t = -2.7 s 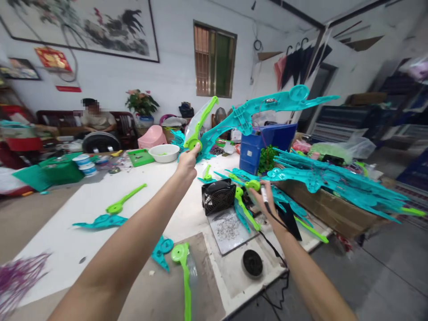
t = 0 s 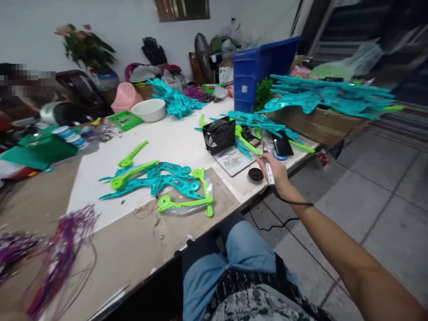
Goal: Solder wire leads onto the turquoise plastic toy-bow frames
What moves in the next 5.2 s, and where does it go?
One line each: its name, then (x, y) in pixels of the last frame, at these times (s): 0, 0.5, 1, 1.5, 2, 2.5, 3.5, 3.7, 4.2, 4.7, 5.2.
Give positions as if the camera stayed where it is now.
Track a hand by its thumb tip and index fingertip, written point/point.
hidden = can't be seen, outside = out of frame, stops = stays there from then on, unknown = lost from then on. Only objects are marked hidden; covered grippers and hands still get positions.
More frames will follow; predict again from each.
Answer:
white-handled soldering iron: (270, 172) (243, 149) (255, 136) (240, 149) (243, 143) (245, 137) (261, 125) (249, 143) (224, 169) (216, 175) (192, 163)
green bow limb with clear blade: (184, 205) (184, 205) (184, 205) (184, 205) (184, 205) (184, 205) (184, 205) (184, 205) (184, 205) (185, 206) (194, 214)
turquoise toy-bow frame with two green limbs: (221, 125) (221, 125) (221, 125) (221, 125) (222, 123) (223, 121) (215, 99) (196, 118) (175, 146) (170, 154) (158, 148)
right hand: (256, 160)/(255, 158) (245, 145)/(243, 139) (254, 134)/(252, 129) (238, 147)/(241, 140) unknown

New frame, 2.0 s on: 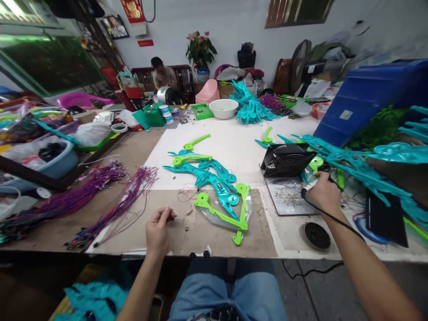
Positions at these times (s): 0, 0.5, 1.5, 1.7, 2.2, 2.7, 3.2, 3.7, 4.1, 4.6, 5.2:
white-handled soldering iron: (313, 182) (322, 177) (371, 180) (338, 198) (281, 208) (267, 207) (243, 176) (242, 169) (254, 191) (243, 200) (241, 200)
green bow limb with clear blade: (220, 214) (220, 214) (220, 214) (220, 214) (220, 214) (219, 214) (223, 227) (203, 233) (199, 230) stops
turquoise toy-bow frame with two green limbs: (294, 147) (296, 145) (307, 121) (274, 135) (241, 155) (234, 159) (223, 148) stops
left hand: (171, 209)/(171, 212) (179, 211)/(180, 216) (180, 210)/(182, 216) (180, 211)/(182, 216) (179, 213)/(182, 218) (204, 216)/(203, 200) (211, 225)/(213, 210) (195, 210)/(196, 208) (213, 184)/(218, 181) (216, 181)/(217, 185) (216, 181)/(216, 184)

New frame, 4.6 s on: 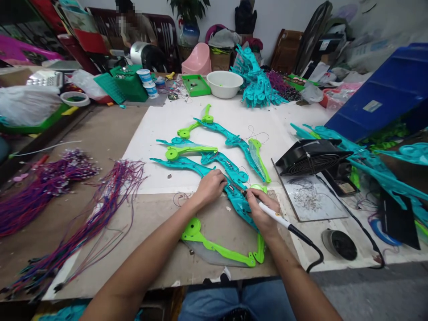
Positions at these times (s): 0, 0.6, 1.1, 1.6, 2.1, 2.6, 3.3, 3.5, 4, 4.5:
white-handled soldering iron: (271, 213) (270, 213) (284, 228) (276, 236) (306, 226) (265, 182) (259, 174) (262, 174) (265, 186) (263, 187)
left hand: (225, 182)/(226, 185) (225, 181)/(225, 184) (223, 185)/(221, 189) (219, 189)/(216, 192) (209, 185)/(204, 191) (222, 159)/(225, 158) (223, 157)/(223, 159) (223, 157)/(224, 159) (223, 164)/(225, 163) (221, 162)/(224, 163)
right hand: (249, 191)/(245, 192) (247, 192)/(243, 192) (259, 203)/(254, 202) (252, 208)/(246, 207) (277, 197)/(273, 193) (248, 167)/(244, 166) (241, 162)/(238, 163) (243, 162)/(240, 162) (243, 171)/(240, 171) (242, 174)/(239, 173)

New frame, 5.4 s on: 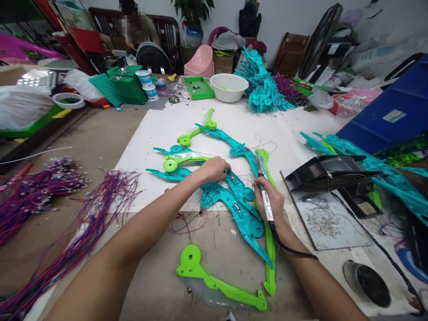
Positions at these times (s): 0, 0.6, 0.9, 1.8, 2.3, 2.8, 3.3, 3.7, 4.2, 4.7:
white-handled soldering iron: (266, 203) (271, 201) (276, 201) (288, 242) (347, 304) (368, 319) (357, 278) outside (403, 271) outside
thin red wire lead: (229, 170) (233, 164) (232, 170) (238, 172) (228, 174) (228, 164) (229, 171) stops
left hand: (224, 173)/(229, 172) (229, 168)/(233, 168) (226, 175)/(232, 173) (239, 172)/(237, 174) (226, 180)/(228, 180) (230, 166)/(228, 161) (231, 173)/(230, 175) (232, 175)/(230, 177) (233, 177)/(228, 178) (227, 174)/(228, 174)
right hand: (256, 184)/(253, 179) (258, 183)/(259, 178) (261, 182)/(264, 177) (263, 213)/(256, 206) (309, 259)/(304, 250) (322, 264)/(314, 252) (326, 240)/(314, 221) (390, 250)/(382, 243) (368, 233)/(357, 230) (372, 234)/(361, 229)

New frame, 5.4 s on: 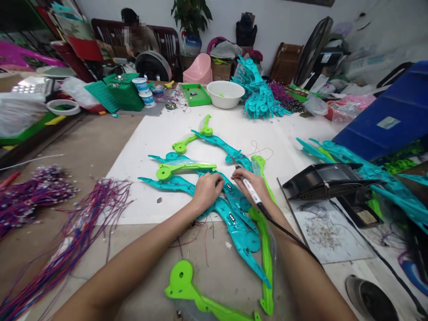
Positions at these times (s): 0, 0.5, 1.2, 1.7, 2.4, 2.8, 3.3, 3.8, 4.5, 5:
white-handled soldering iron: (251, 190) (238, 185) (238, 184) (238, 186) (275, 203) (273, 204) (274, 203) (278, 204) (288, 227) (287, 254)
right hand: (236, 179)/(232, 176) (229, 181)/(222, 176) (227, 182)/(223, 175) (229, 177)/(226, 171) (247, 185)/(244, 187) (246, 187)/(242, 189) (245, 186)/(242, 189) (249, 186)/(245, 187) (263, 201)/(262, 190) (261, 220)/(258, 207)

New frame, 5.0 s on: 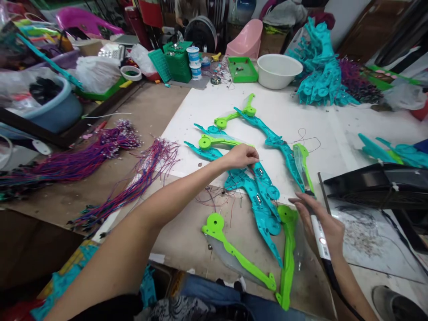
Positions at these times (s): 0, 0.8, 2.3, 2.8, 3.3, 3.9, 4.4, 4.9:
white-handled soldering iron: (319, 235) (284, 171) (338, 225) outside (370, 283) (276, 186) (283, 195) outside
black solder spool: (396, 306) (396, 306) (396, 306) (407, 315) (348, 228) (270, 165) (278, 170) outside
thin red wire lead: (258, 160) (262, 160) (260, 162) (258, 159) (259, 163) (259, 165) (264, 166) (260, 159)
right hand: (296, 202)/(296, 190) (264, 158)/(268, 149) (311, 195)/(304, 186) (396, 314)/outside (311, 224)/(339, 214) (271, 175)/(269, 160) (277, 181)/(278, 165) (412, 305)/outside

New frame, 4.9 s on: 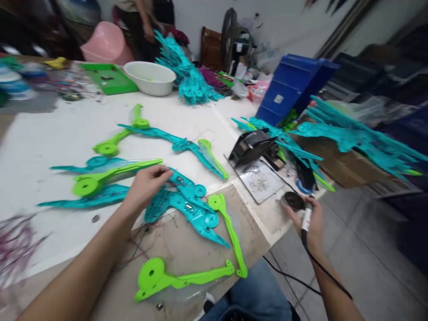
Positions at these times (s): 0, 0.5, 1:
white-handled soldering iron: (306, 218) (267, 203) (220, 183)
black solder spool: (292, 202) (282, 200) (263, 198)
thin red wire lead: (172, 173) (176, 178) (178, 179)

